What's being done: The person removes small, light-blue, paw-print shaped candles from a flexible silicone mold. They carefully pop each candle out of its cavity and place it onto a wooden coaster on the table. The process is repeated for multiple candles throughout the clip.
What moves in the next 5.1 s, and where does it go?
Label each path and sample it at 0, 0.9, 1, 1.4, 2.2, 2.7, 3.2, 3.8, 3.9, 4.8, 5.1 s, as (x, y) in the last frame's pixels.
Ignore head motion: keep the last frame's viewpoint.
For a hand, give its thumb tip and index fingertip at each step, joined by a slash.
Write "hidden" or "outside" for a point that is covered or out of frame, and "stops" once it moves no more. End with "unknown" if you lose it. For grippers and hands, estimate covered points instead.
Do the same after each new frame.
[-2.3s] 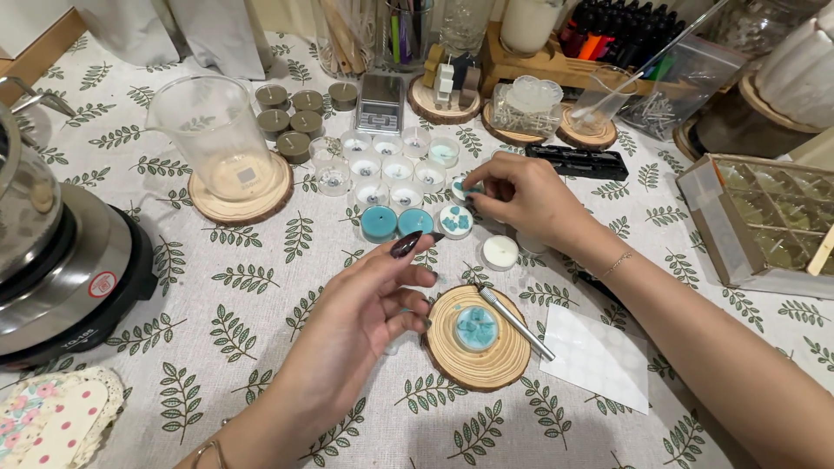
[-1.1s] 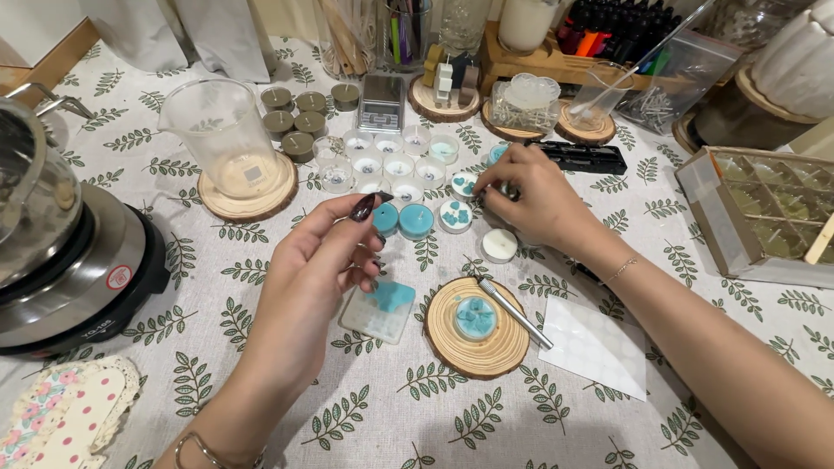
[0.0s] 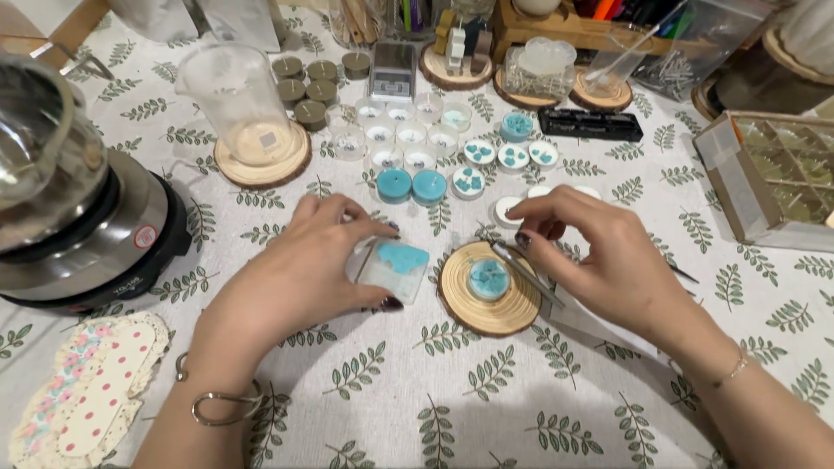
translucent silicone mold with blue wax: (394, 271) (411, 292) (436, 288) (521, 243) (515, 257) (516, 261) (513, 245) (510, 248) (510, 251) (492, 219) (409, 97)
thin blue wax scrap: hidden hidden hidden hidden (535, 237) (536, 238) (531, 220) (530, 221) (530, 224) (576, 191) (587, 133)
left hand: (383, 305)/(392, 234) (404, 313)/(421, 282) (426, 314)/(441, 284) (484, 273)/(509, 234) (477, 276)/(490, 266) (479, 279)/(489, 269) (483, 263)/(486, 258) (478, 258)/(489, 258) (479, 261)/(488, 263) (455, 227)/(468, 228) (371, 116)/(390, 125)
right hand: (530, 242)/(516, 218) (510, 279)/(489, 248) (501, 307)/(475, 262) (572, 246)/(549, 234) (554, 252)/(508, 233) (555, 254)/(497, 245) (553, 244)/(526, 234) (546, 261)/(541, 228) (542, 260)/(540, 227) (597, 192)/(580, 186) (606, 132)/(598, 130)

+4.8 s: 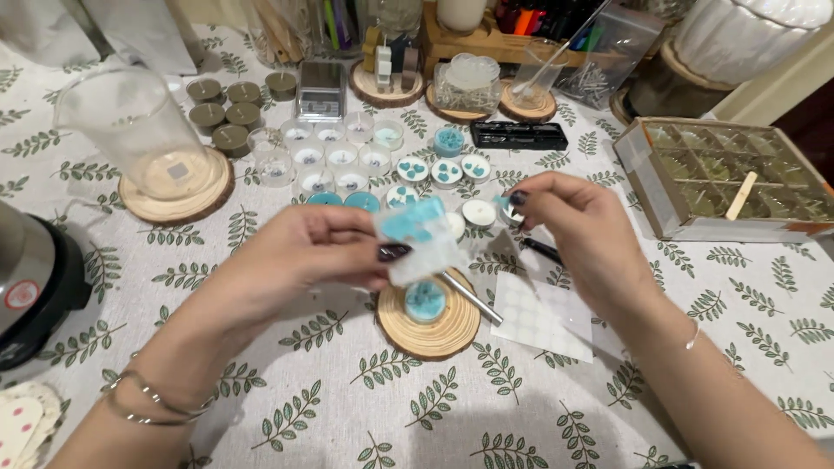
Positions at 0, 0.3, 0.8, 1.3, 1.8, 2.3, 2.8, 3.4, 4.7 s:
translucent silicone mold with blue wax: (420, 242) (320, 126) (329, 136) (346, 148) (420, 232) (429, 274) (433, 292) (435, 293) (437, 273)
thin blue wax scrap: (504, 205) (514, 145) (452, 123) hidden hidden hidden hidden hidden hidden
small blue wax shape: hidden hidden hidden hidden hidden (459, 268) (457, 272) (457, 269) (450, 246)
left hand: (384, 253)/(400, 252) (283, 144)/(307, 153) (290, 151)/(317, 155) (310, 165)/(332, 169) (381, 241)/(403, 235) (407, 244)/(422, 260) (428, 263)/(430, 279) (426, 261)/(434, 276) (415, 246)/(434, 244)
right hand: (524, 204)/(508, 199) (530, 143)/(524, 141) (459, 124)/(457, 122) (469, 126)/(469, 126) (487, 198)/(459, 205) (481, 273)/(453, 268) (482, 275)/(453, 267) (485, 275)/(458, 266) (471, 293)/(447, 262)

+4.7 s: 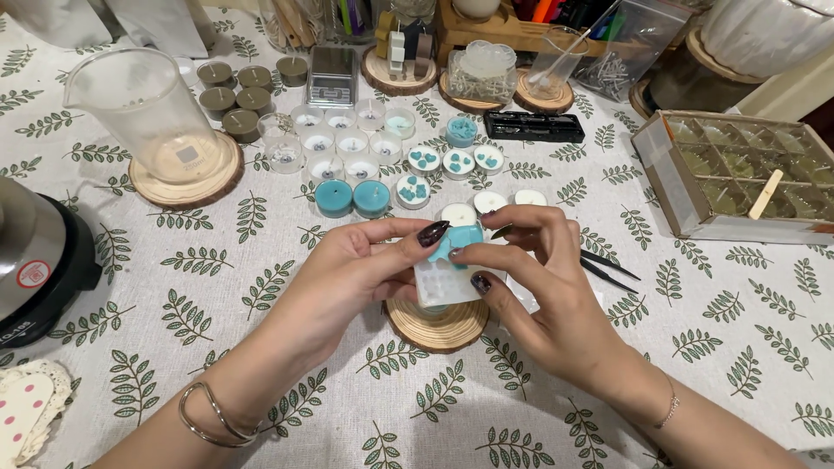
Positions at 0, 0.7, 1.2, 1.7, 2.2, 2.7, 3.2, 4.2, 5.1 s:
translucent silicone mold with blue wax: (450, 267) (449, 274) (450, 279) (452, 294) (413, 222) (401, 212) (400, 212) (404, 213) (404, 219)
small blue wax shape: (464, 240) (459, 266) (467, 283) (504, 239) (537, 201) (521, 142) (502, 140) stops
left hand: (428, 239)/(446, 237) (427, 244)/(439, 236) (433, 248)/(449, 249) (436, 269)/(448, 259) (387, 199)/(402, 196) (373, 188)/(389, 188) (369, 192)/(384, 185) (377, 190)/(391, 189) (377, 194)/(392, 196)
right hand: (484, 288)/(461, 256) (478, 299)/(463, 265) (484, 302)/(479, 282) (477, 318)/(477, 293) (545, 212)/(541, 188) (529, 141)/(524, 132) (514, 135)/(507, 130) (507, 147)/(503, 129) (512, 138)/(501, 126)

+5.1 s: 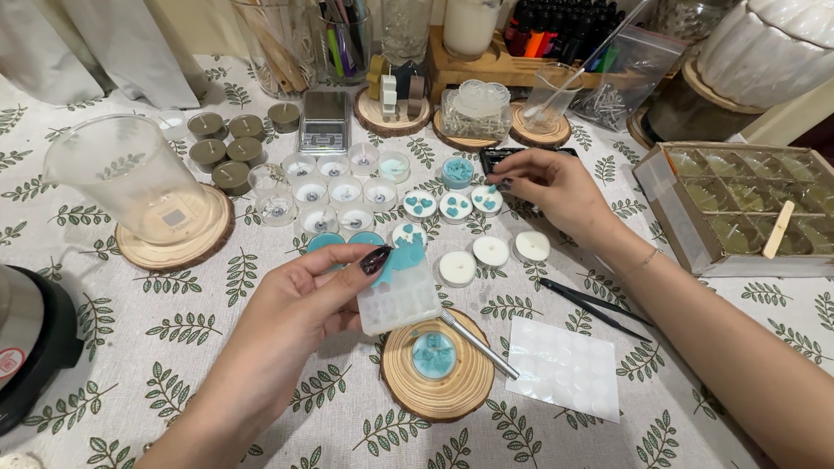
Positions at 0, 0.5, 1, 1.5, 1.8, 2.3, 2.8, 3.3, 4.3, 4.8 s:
translucent silicone mold with blue wax: (397, 288) (399, 290) (400, 291) (395, 286) (393, 289) (450, 342) (454, 366) (454, 364) (454, 368) (449, 345)
small blue wax shape: (496, 181) (487, 184) (478, 181) (482, 181) hidden hidden hidden hidden hidden hidden
blue wax star: hidden hidden hidden hidden hidden hidden (452, 349) (455, 343) (462, 350) (458, 326)
left hand: (367, 266)/(385, 261) (369, 267)/(386, 262) (371, 267)/(388, 262) (367, 263)/(385, 255) (362, 262)/(383, 261) (422, 329)/(439, 296) (432, 336)/(440, 338) (434, 334)/(445, 332) (434, 387)/(448, 361) (444, 374)/(441, 347)
right hand: (510, 185)/(498, 173) (495, 187)/(486, 174) (485, 193)/(484, 173) (486, 190)/(487, 168) (536, 146)/(526, 141) (472, 331)/(452, 304) (492, 354)/(460, 333) (493, 354)/(466, 332) (498, 360)/(471, 332) (480, 348)/(471, 297)

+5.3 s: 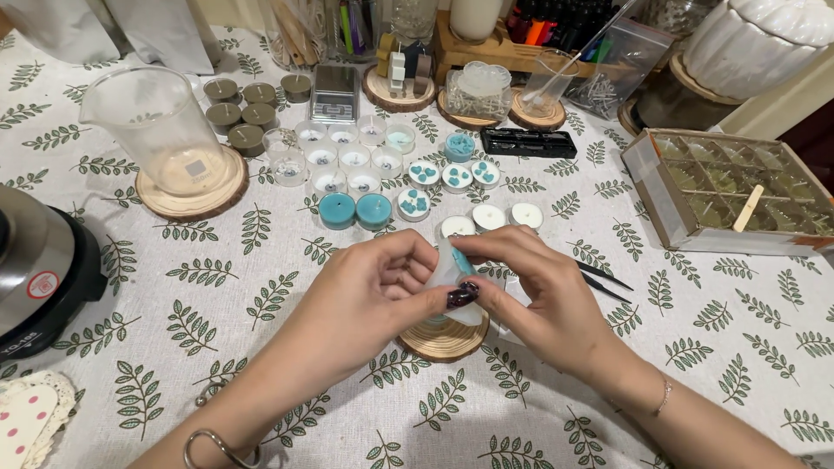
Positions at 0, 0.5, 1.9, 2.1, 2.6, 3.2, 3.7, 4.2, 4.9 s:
translucent silicone mold with blue wax: (455, 281) (455, 280) (282, 117) (272, 117) (301, 130) (335, 151) (330, 146) (296, 126) (282, 117)
blue wax star: (461, 262) (459, 261) (424, 201) (378, 188) (426, 217) (456, 257) (446, 240) (382, 181) (352, 208)
left hand: (452, 298)/(446, 287) (448, 298)/(448, 279) (252, 137)/(278, 123) (248, 135)/(272, 130) (279, 149)/(300, 144) (312, 165)/(333, 154) (306, 162)/(327, 150) (267, 143)/(290, 140) (254, 134)/(281, 126)
right hand: (472, 290)/(459, 243) (473, 282)/(468, 245) (442, 211)/(432, 204) (393, 187)/(380, 178) (447, 221)/(436, 212) (477, 277)/(476, 230) (458, 258)/(460, 211) (392, 185)/(384, 171) (361, 217)/(353, 205)

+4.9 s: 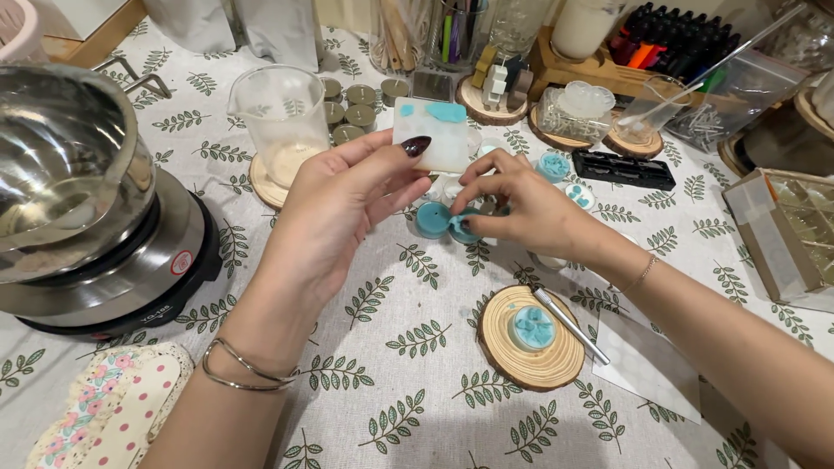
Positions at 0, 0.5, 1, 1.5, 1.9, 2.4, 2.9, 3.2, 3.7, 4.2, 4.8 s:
translucent silicone mold with blue wax: (430, 134) (434, 137) (417, 125) stops
blue wax star: (457, 223) (468, 211) (461, 220) (446, 220) (436, 215) stops
left hand: (405, 149)/(423, 141) (412, 151)/(431, 141) (388, 142)/(408, 141) (385, 136)/(406, 139) (387, 138)/(408, 133) stops
right hand: (467, 234)/(458, 220) (478, 211)/(468, 201) (473, 227)/(469, 216) (461, 226)/(458, 215) (448, 225)/(447, 214) (441, 227)/(446, 214) (439, 226)/(440, 213) (440, 223)/(435, 205) (443, 230)/(432, 211) (438, 232)/(431, 212) (470, 189)/(455, 184)

